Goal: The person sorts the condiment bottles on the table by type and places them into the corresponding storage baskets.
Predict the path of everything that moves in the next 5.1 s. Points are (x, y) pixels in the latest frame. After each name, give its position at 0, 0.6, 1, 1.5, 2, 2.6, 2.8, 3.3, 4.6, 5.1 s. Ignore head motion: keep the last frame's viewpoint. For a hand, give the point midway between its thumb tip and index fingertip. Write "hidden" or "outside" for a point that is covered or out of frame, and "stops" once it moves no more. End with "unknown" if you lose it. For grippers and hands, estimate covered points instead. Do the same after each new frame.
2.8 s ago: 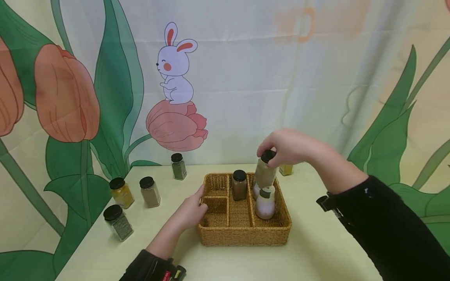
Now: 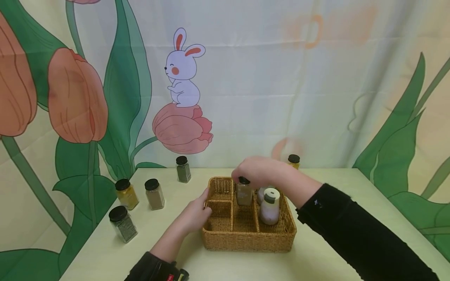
brown spice jar with black lid: (243, 191) (244, 196) (244, 198) (244, 203) stops
right hand: (243, 185) (243, 188) (243, 190) (241, 195) (240, 196) (241, 195) (242, 195) (243, 186) (282, 183) (279, 189)

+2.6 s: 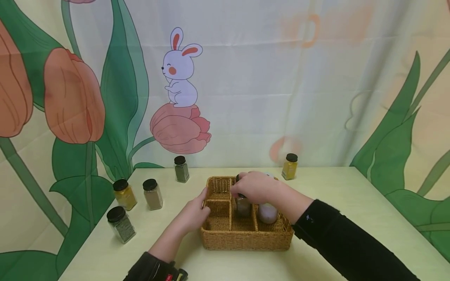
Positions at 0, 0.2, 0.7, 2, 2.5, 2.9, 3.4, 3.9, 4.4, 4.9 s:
left hand: (207, 193) (207, 193) (207, 193) (208, 193) (207, 193) (207, 193) (208, 191) (202, 182) (179, 176) (164, 183)
right hand: (239, 194) (240, 195) (241, 185) (280, 182) (277, 188) stops

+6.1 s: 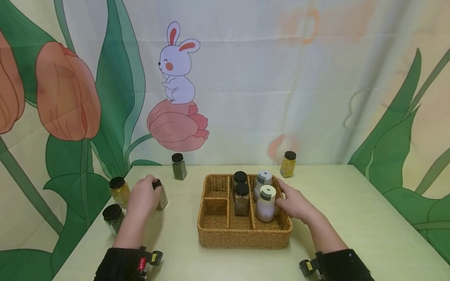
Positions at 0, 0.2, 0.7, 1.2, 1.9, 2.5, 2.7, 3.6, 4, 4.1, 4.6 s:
beige spice jar with black lid: (160, 194) (160, 195) (160, 195) (160, 196) (161, 195) (164, 198) (164, 197) (178, 183) (184, 181) (185, 181) (194, 182)
left hand: (161, 182) (160, 183) (161, 183) (162, 184) (163, 182) (166, 184) (167, 183) (181, 172) (188, 170) (189, 170) (195, 172)

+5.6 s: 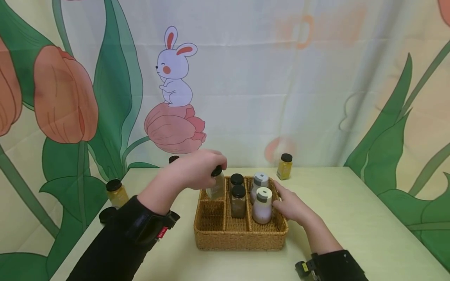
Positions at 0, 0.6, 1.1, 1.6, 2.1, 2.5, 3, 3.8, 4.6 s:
beige spice jar with black lid: (216, 183) (232, 193) (238, 200) (238, 206) (239, 211) (239, 214) stops
left hand: (217, 175) (233, 182) (241, 190) (241, 194) (242, 199) (242, 203) stops

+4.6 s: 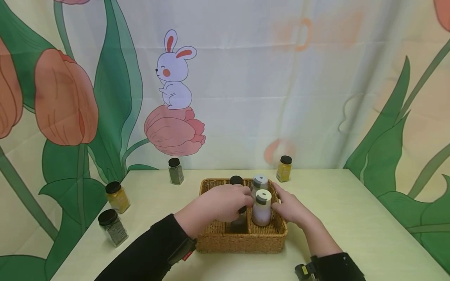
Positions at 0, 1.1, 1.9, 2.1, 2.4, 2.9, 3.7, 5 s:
green herb jar with black lid: (113, 227) (113, 227) (113, 227) (113, 227) (113, 227) (113, 227) (118, 225) (130, 212)
left hand: (242, 207) (214, 183) (185, 186) (177, 186) (166, 188) (143, 197) (126, 208) (137, 198)

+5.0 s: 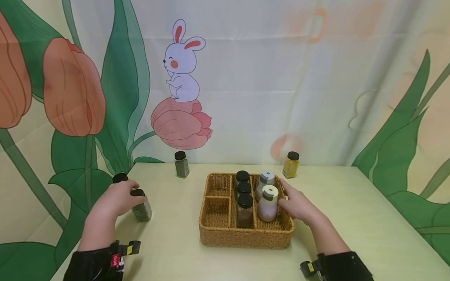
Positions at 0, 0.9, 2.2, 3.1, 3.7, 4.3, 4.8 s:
green herb jar with black lid: (141, 206) (143, 204) (147, 186) (149, 177) (162, 174) (174, 171) (180, 170)
left hand: (144, 191) (147, 193) (149, 171) (150, 162) (164, 160) (176, 158) (181, 158)

